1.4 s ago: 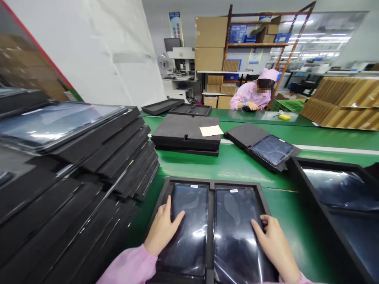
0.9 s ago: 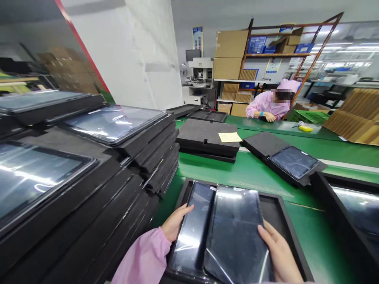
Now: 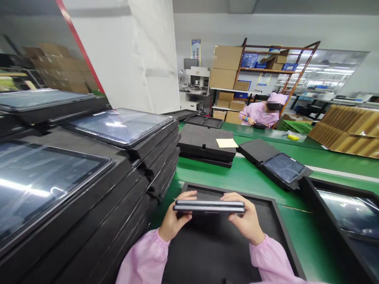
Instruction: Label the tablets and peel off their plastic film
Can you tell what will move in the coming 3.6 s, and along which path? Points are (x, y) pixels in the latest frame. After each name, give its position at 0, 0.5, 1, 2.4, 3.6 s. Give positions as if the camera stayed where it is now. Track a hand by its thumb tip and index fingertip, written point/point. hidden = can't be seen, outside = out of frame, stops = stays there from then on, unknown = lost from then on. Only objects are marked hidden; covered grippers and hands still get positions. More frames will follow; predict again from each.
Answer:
black tablet in plastic film: (210, 204) (226, 199) (233, 207) (244, 199) (242, 196)
black tablet in plastic film: (210, 210) (218, 203) (223, 210) (232, 202) (229, 199)
left hand: (193, 216)/(193, 202) (202, 160)/(209, 173) (215, 164)/(225, 178) (225, 163)/(230, 174) (223, 162)/(227, 173)
right hand: (224, 211)/(223, 204) (213, 219)/(222, 193) (234, 218)/(229, 200) (249, 205)/(240, 195) (250, 219)/(241, 196)

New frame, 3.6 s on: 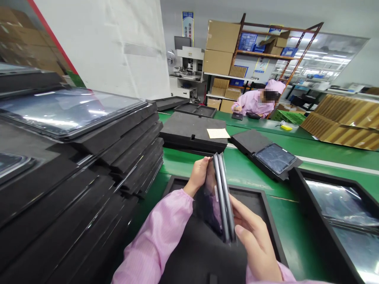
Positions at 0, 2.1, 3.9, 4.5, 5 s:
black tablet in plastic film: (226, 198) (219, 202) hidden hidden (208, 199)
black tablet in plastic film: (213, 198) (209, 201) hidden hidden (202, 199)
yellow sticker sheet: (218, 133) (218, 133) (217, 138) (219, 140) (216, 141)
left hand: (208, 156)/(214, 167) (203, 157)/(207, 171) unknown
right hand: (234, 222)/(226, 196) (237, 240)/(224, 216) (225, 135)/(226, 135) (224, 132)/(224, 133) (228, 127)/(228, 128)

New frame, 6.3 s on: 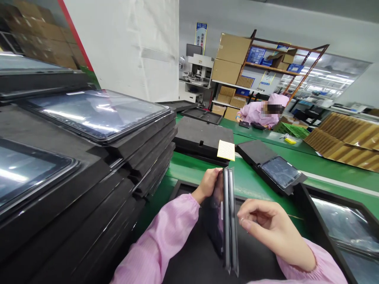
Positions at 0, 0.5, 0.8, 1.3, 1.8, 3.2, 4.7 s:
black tablet in plastic film: (233, 219) (234, 219) (234, 221) (236, 223) (238, 218) (246, 211) (248, 212)
black tablet in plastic film: (221, 219) (220, 219) (221, 219) (222, 220) (223, 217) (228, 211) (232, 210)
right hand: (239, 219)/(238, 222) (247, 230)/(238, 225) (240, 228)/(235, 221) (245, 240)/(244, 255) (245, 245)/(239, 259) (264, 233)/(258, 249) (256, 225)/(257, 234)

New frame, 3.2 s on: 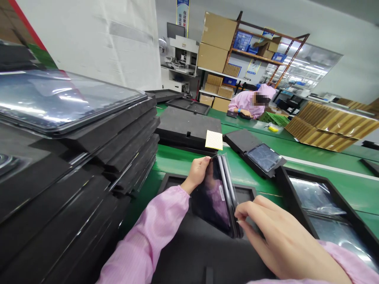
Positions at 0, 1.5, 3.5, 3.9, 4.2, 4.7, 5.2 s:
black tablet in plastic film: (231, 196) (232, 196) (173, 116) (173, 120) stops
black tablet in plastic film: (215, 197) (219, 197) hidden (191, 195) (202, 194) (200, 197) (212, 215)
right hand: (247, 214)/(242, 229) (240, 207)/(242, 215) (170, 116)/(170, 118) (183, 122)/(186, 121) (209, 160)/(202, 162) (208, 205)/(196, 186) (219, 208)/(209, 186)

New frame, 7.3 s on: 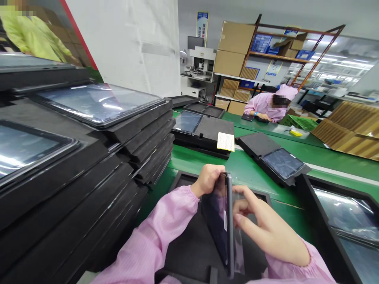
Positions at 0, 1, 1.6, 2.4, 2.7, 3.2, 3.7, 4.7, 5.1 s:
black tablet in plastic film: (223, 221) (223, 219) (226, 220) (210, 208) (212, 206) (213, 206) (218, 217) (218, 229) (220, 231)
left hand: (220, 169)/(218, 180) (222, 166)/(217, 178) (221, 166)/(219, 178) (215, 143)/(216, 152) (215, 144)/(216, 153) (216, 145)/(217, 154) (228, 151)/(227, 161) (227, 194)/(228, 177) (231, 200)/(231, 183)
right hand: (236, 216)/(226, 198) (235, 199)/(221, 181) (229, 198)/(219, 180) unknown

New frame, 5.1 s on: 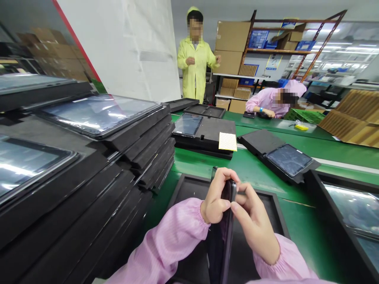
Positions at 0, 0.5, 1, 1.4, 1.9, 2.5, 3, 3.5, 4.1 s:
black tablet in plastic film: (223, 235) (222, 234) (219, 231) (215, 228) (217, 232) (218, 202) (220, 222) (216, 220) (229, 204)
left hand: (233, 203)/(232, 184) (230, 197)/(229, 180) (228, 189)/(227, 175) (224, 188)/(223, 174) (219, 185)/(228, 176) (211, 149)/(214, 167) (217, 157)/(222, 177) (218, 159)/(221, 179) (229, 158)/(230, 172)
right hand: (228, 199)/(231, 195) (231, 194)/(231, 192) (227, 194)/(229, 188) (221, 203)/(224, 189) (218, 207)/(224, 191) (219, 224)/(220, 203) (226, 211)/(234, 225) (226, 211)/(231, 221) (243, 197)/(246, 211)

